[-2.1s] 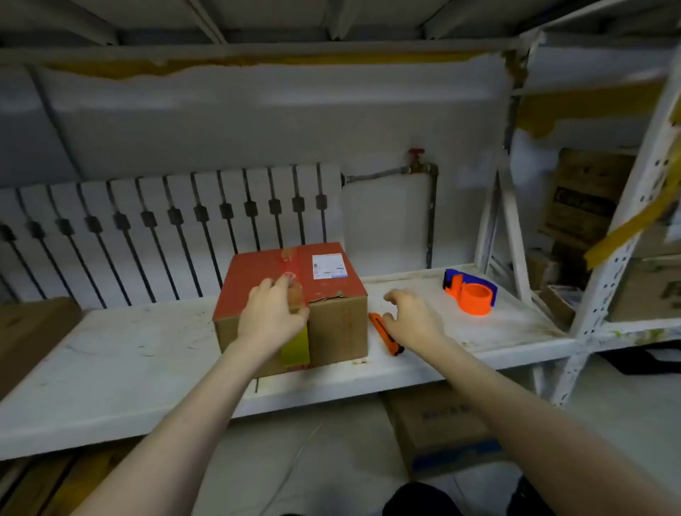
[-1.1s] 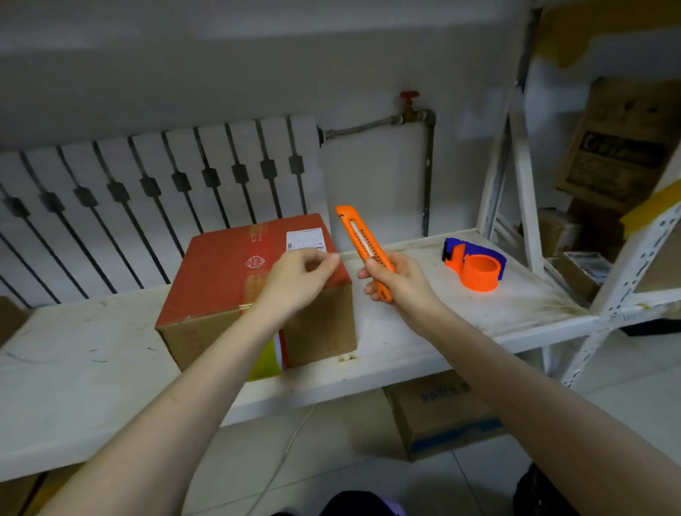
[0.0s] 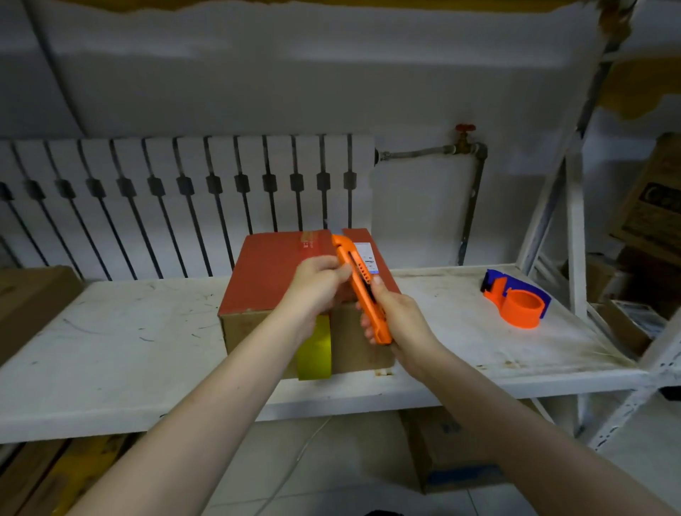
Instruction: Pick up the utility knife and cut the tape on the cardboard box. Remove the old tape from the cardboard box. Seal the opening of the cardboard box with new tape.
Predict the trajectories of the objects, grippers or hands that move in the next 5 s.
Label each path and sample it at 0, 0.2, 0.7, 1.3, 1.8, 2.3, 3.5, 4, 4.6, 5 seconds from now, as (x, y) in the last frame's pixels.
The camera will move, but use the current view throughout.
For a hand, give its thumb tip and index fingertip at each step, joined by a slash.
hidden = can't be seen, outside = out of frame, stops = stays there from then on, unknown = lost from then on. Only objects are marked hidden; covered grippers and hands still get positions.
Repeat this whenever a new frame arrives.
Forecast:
orange utility knife: (362, 287) (353, 250) (354, 274) (354, 274) (349, 268) (346, 298) (352, 265) (369, 270) stops
yellow tape roll: (314, 351) (314, 351) (317, 348) (325, 375) (318, 373) (321, 377) (307, 377) (298, 396) (279, 263) (277, 263)
left hand: (349, 265)/(356, 267) (303, 277)/(284, 275) (320, 321)/(325, 327) (319, 338)/(323, 350) (316, 344)/(308, 339) (314, 336)/(309, 345) (311, 339)/(300, 345) (311, 352)/(299, 358) (286, 266)/(284, 249) (282, 293)/(272, 242)
right hand: (373, 277)/(355, 304) (373, 266)/(368, 261) (337, 308)/(310, 299) (352, 313)/(313, 290) (351, 275)/(362, 259) (346, 297)/(368, 305) (366, 275)/(368, 262) (348, 316)/(325, 300) (364, 311)/(341, 290) (341, 333)/(336, 330)

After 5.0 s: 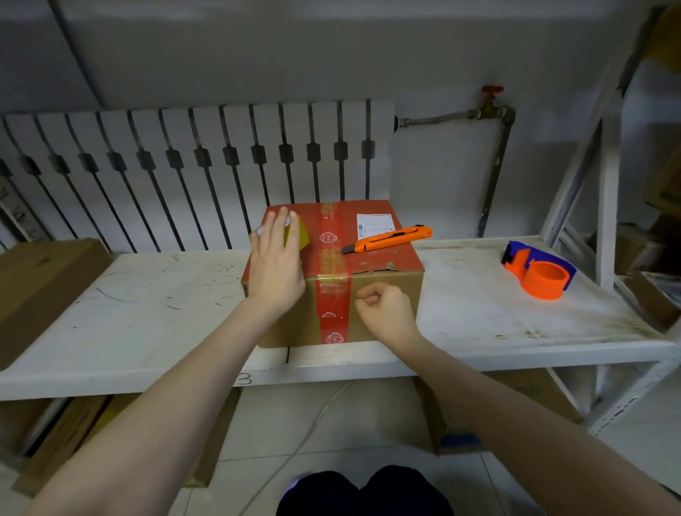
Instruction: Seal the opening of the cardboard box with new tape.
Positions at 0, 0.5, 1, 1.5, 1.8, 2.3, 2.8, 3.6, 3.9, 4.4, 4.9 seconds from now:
yellow tape roll: (297, 233) (284, 238) stops
left hand: (303, 263)/(293, 211) (304, 270)/(316, 255) (331, 277)/(319, 269) (328, 279)/(317, 268) (328, 280)/(317, 269) (324, 283)/(318, 267) (308, 290)/(316, 269) (324, 293)/(318, 273) (324, 288)/(317, 274) (321, 290)/(317, 272) (323, 275)/(318, 274)
right hand: (361, 301)/(356, 298) (336, 290)/(338, 295) (334, 287)/(338, 297) (345, 291)/(346, 303) (328, 278)/(343, 271) (343, 293)/(349, 272) (326, 288)/(347, 270) (344, 286)/(341, 268) (331, 291)/(347, 276) (325, 275)/(339, 272) (331, 274)/(340, 276)

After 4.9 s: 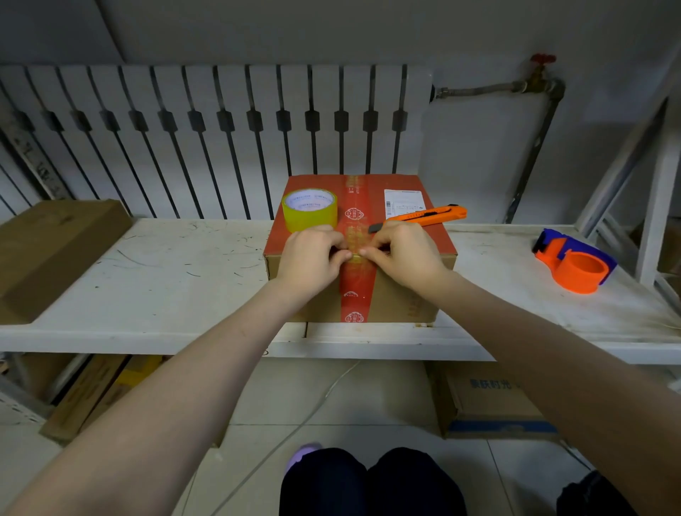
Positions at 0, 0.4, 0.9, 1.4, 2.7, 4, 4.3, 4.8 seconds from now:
yellow tape roll: (310, 209) (310, 209) (310, 209) (310, 209) (310, 209) (310, 209) (310, 209) (332, 203)
left hand: (350, 251)/(344, 249) (349, 260)/(344, 245) (347, 269)/(344, 247) (345, 262)/(343, 251) (350, 261)/(343, 252) (349, 264)/(343, 249) (344, 249)/(343, 249) (341, 207)/(332, 204)
right hand: (358, 250)/(367, 253) (355, 248)/(371, 235) (364, 268)/(371, 249) (372, 264)/(368, 248) (370, 267)/(376, 254) (368, 274)/(381, 258) (381, 260)/(380, 258) (397, 245)/(376, 235)

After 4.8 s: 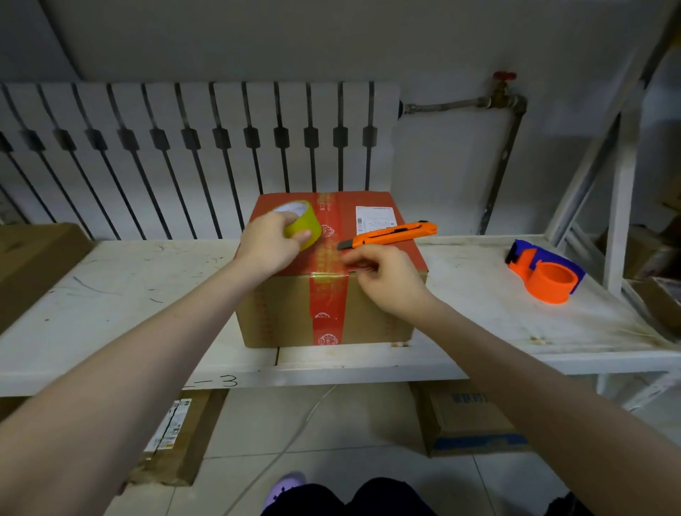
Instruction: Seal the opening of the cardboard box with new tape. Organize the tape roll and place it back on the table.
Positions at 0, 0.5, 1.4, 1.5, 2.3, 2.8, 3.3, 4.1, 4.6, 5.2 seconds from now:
yellow tape roll: (298, 225) (348, 235) (367, 258) (362, 260) (369, 255) (370, 261) (362, 256) (348, 249) (345, 253) (353, 258)
left hand: (308, 228)/(299, 224) (360, 254)/(353, 264) (384, 294)/(388, 268) (388, 301)/(395, 266) (398, 295)/(403, 270) (401, 294)/(402, 278) (397, 287)/(398, 272) (385, 276)/(382, 275) (387, 274)/(379, 288) (400, 283)/(390, 280)
right hand: (365, 266)/(343, 256) (366, 227)/(364, 202) (395, 266)/(394, 244) (391, 270)/(390, 246) (404, 258)/(404, 265) (401, 277)/(414, 277) (397, 259)/(396, 257) (390, 268)/(391, 270) (388, 267)/(394, 249) (402, 266)/(400, 251)

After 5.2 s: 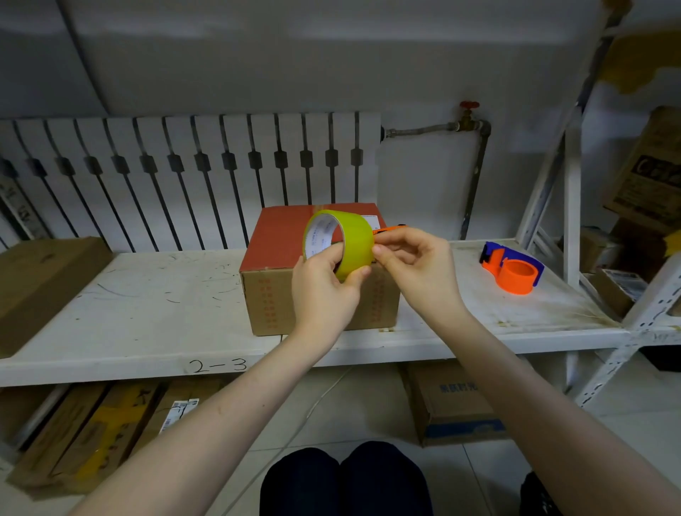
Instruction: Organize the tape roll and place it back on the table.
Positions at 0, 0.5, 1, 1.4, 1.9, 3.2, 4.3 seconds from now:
yellow tape roll: (338, 243) (347, 251) (347, 263) (345, 260) (346, 266) (382, 286) (391, 286)
left hand: (373, 260)/(366, 259) (379, 272)/(370, 281) (374, 279)/(369, 282) (368, 283)/(369, 284) (373, 286)/(370, 284) (384, 282)/(382, 296) (404, 288)/(397, 272)
right hand: (374, 248)/(373, 237) (380, 249)/(376, 259) (376, 260)/(373, 265) (351, 262)/(373, 248) (366, 246)/(370, 267) (397, 275)/(394, 278) (414, 234)/(413, 238)

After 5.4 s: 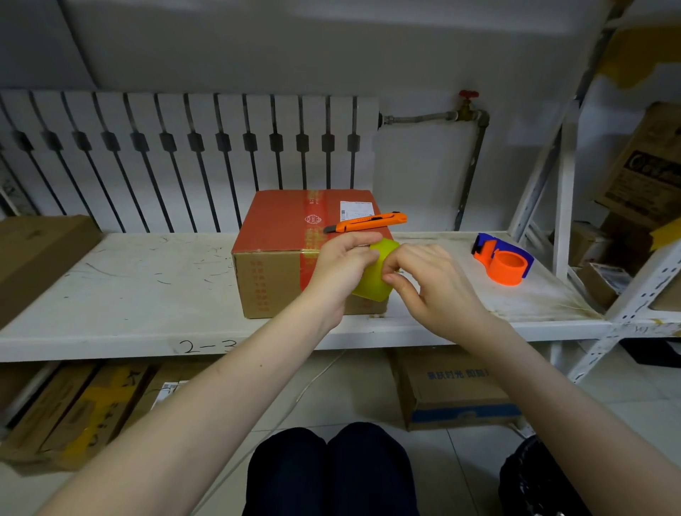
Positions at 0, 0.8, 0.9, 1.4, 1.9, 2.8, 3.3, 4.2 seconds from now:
yellow tape roll: (375, 270) (380, 261) (381, 260) (381, 253) (371, 248) (358, 254) (359, 262) (411, 267)
left hand: (374, 250)/(385, 236) (372, 248)/(384, 244) (371, 243)/(386, 243) (379, 250)/(373, 217) (363, 249)/(354, 220) (353, 246)/(342, 218) (349, 251)/(337, 227) (411, 254)/(407, 235)
right hand: (386, 273)/(388, 277) (383, 235)/(390, 245) (379, 238)/(389, 246) (385, 254)/(391, 257) (383, 250)/(394, 236) (376, 263)/(378, 249) (386, 270)/(389, 268) (415, 286)/(414, 282)

